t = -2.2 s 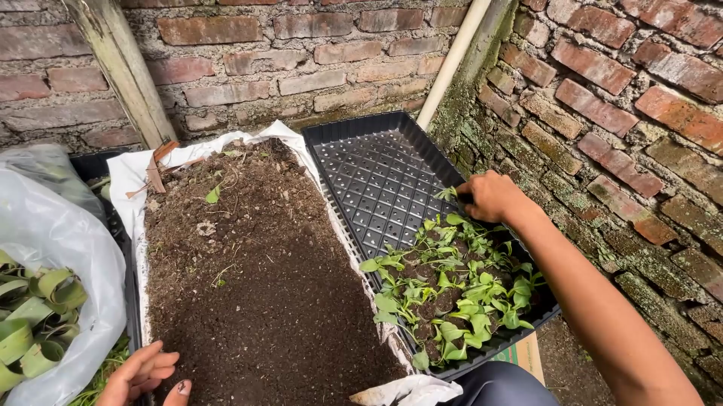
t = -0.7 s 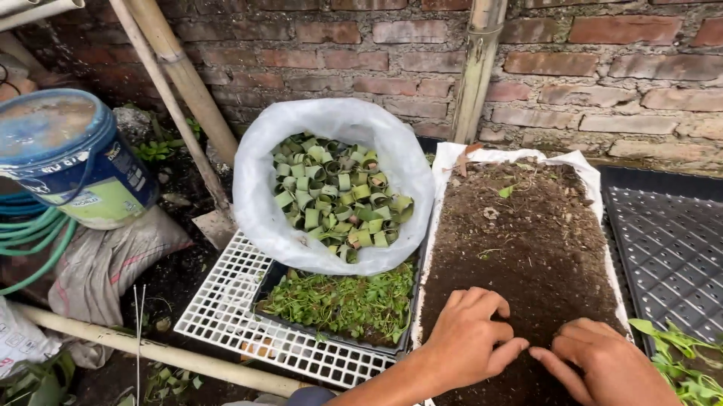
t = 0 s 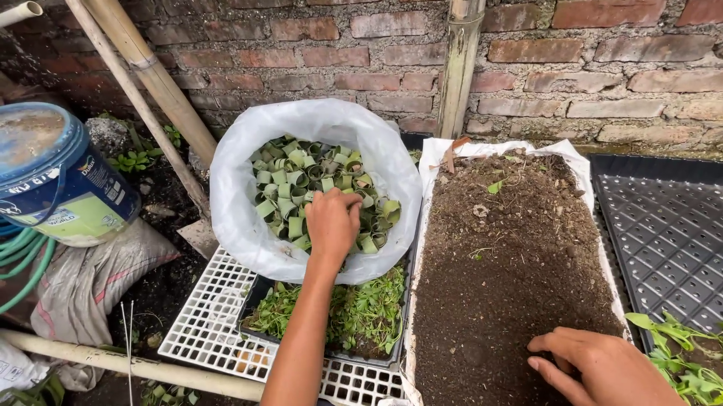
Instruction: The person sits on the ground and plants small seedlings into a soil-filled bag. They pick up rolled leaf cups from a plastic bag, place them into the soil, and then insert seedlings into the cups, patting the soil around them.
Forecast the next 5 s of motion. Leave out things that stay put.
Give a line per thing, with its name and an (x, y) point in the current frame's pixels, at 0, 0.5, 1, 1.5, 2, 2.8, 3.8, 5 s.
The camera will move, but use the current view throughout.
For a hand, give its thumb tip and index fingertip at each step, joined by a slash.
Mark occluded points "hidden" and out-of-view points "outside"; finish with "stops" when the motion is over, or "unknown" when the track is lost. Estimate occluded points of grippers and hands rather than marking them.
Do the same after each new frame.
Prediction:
rolled leaf cup: hidden (502, 332) (522, 354) (469, 310) (426, 297) (445, 328) (480, 364) (480, 364)
left hand: (356, 204)/(362, 201) (495, 335)/(491, 335) (516, 352)/(510, 354) (460, 321)/(469, 319) (418, 307)/(423, 308) (440, 339)/(446, 335) (342, 292)/(349, 286) (438, 366)/(440, 370)
right hand: (532, 365)/(529, 353) (512, 381)/(511, 306) (518, 374)/(516, 337) (512, 367)/(499, 336) (491, 348)/(464, 337) (486, 337)/(470, 338) (528, 335)/(519, 319) (457, 365)/(448, 366)

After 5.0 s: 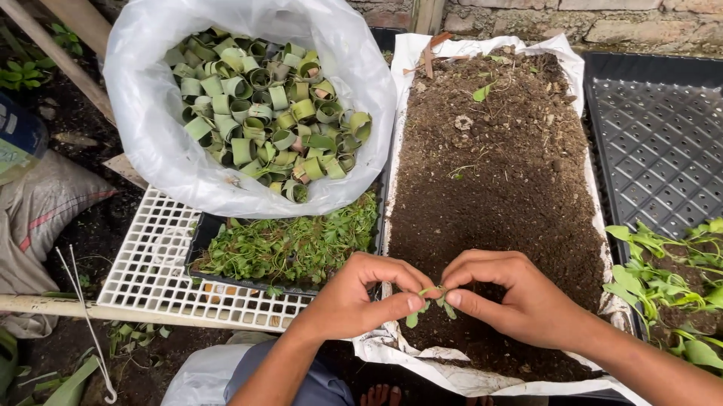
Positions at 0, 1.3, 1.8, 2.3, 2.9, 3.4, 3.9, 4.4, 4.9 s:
small green seedling: (429, 302) (308, 227) (404, 255) (256, 207) (254, 210) (264, 211) (280, 209) (180, 220) (212, 215)
left hand: (424, 302)/(427, 305) (332, 239)/(337, 234) (433, 277)/(437, 277) (290, 214)/(283, 203) (277, 215)/(274, 212) (284, 216)/(284, 213) (300, 213)/(304, 211) (213, 215)/(211, 207) (237, 212)/(240, 208)
right hand: (445, 299)/(434, 299) (487, 285)/(473, 276) (449, 291)/(440, 299) (450, 262)/(435, 275) (367, 219)/(361, 215) (366, 216)/(372, 224) (368, 205)/(354, 204) (322, 210)/(303, 192) (325, 203)/(310, 195)

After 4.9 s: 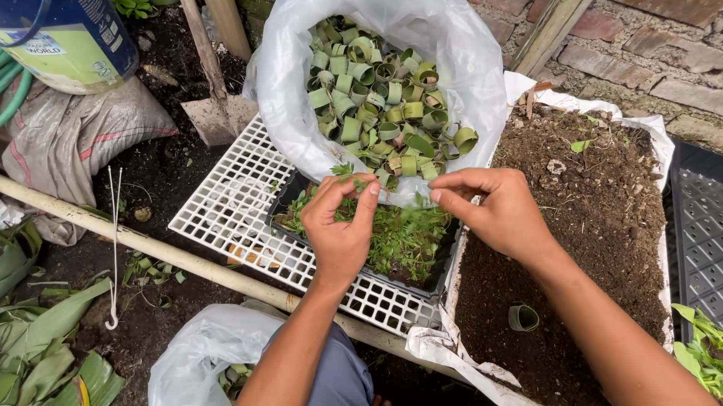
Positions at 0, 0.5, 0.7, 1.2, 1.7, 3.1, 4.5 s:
small green seedling: (350, 177) (339, 177) (334, 175) (414, 196) (461, 237) (545, 293) (541, 302)
left hand: (373, 181)/(375, 179) (364, 181)/(366, 179) (363, 178)/(365, 179) (431, 216)/(434, 197) (487, 257)/(495, 241) (547, 305)/(544, 302) (523, 302)/(527, 306)
right hand: (440, 199)/(428, 188) (418, 256)/(411, 256) (409, 234)/(402, 221) (443, 226)/(429, 224) (490, 274)/(475, 274) (542, 320)/(554, 312) (630, 293)/(600, 298)

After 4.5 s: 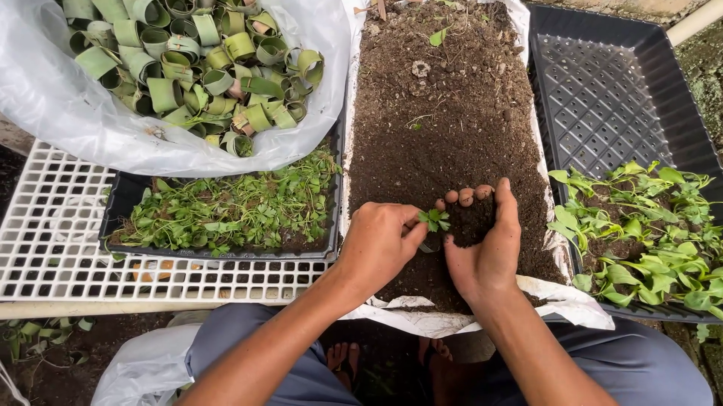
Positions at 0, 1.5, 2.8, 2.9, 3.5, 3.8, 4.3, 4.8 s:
small green seedling: (434, 220) (434, 221) (436, 226) (432, 216) (432, 211) (422, 211) stops
right hand: (507, 183)/(483, 197) (442, 267)/(427, 238) (434, 254)/(433, 228) (432, 243)/(423, 221) (462, 253)/(447, 240) (436, 234)/(429, 211) (452, 227)/(431, 204) (446, 264)/(424, 228)

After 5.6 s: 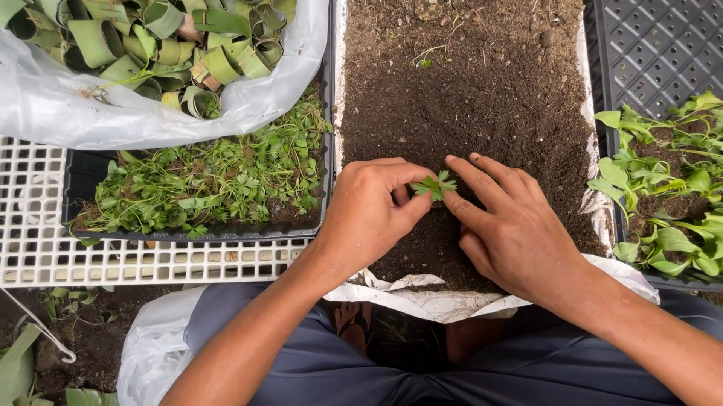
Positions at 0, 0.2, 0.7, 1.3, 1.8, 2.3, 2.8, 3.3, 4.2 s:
rolled leaf cup: hidden hidden hidden hidden hidden hidden hidden (446, 208) (621, 80)
small green seedling: (434, 186) (434, 188) (431, 186) (434, 188) (427, 191) (434, 189) (434, 192) (447, 198) (653, 76)
left hand: (427, 192)/(439, 188) (424, 194)/(438, 191) (421, 192)/(435, 185) (425, 194)/(437, 188) (421, 198)/(424, 201) (427, 200)/(433, 192) (430, 198)/(435, 199) (421, 199)/(437, 190) (356, 181)/(362, 162)
right hand: (468, 229)/(446, 195) (470, 230)/(445, 194) (461, 237)/(432, 204) (468, 233)/(437, 204) (464, 236)/(440, 203) (467, 230)/(438, 202) (477, 234)/(447, 197) (443, 219)/(437, 178) (620, 104)/(620, 62)

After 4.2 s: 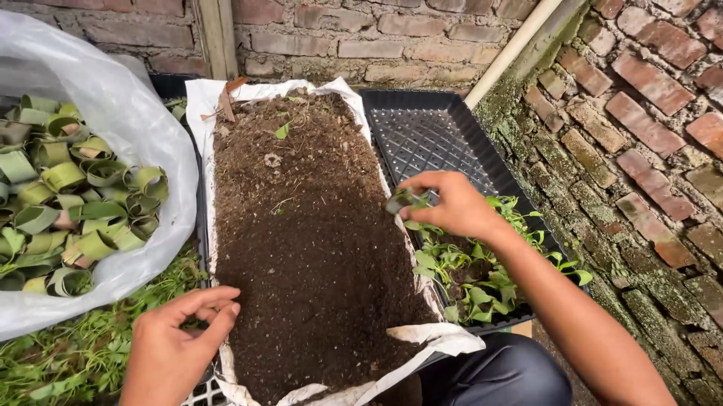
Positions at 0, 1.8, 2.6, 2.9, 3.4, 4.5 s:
rolled leaf cup: hidden hidden hidden hidden (278, 245) (313, 337)
left hand: (235, 312)/(239, 294) (236, 310)/(244, 284) (84, 178)/(90, 159) (86, 190)/(112, 184) (263, 254)/(271, 252) (306, 338)/(304, 309)
right hand: (404, 217)/(396, 194) (503, 176)/(483, 155) (350, 290)/(340, 265) (346, 297)/(331, 268) (332, 307)/(330, 244) (302, 358)/(295, 328)

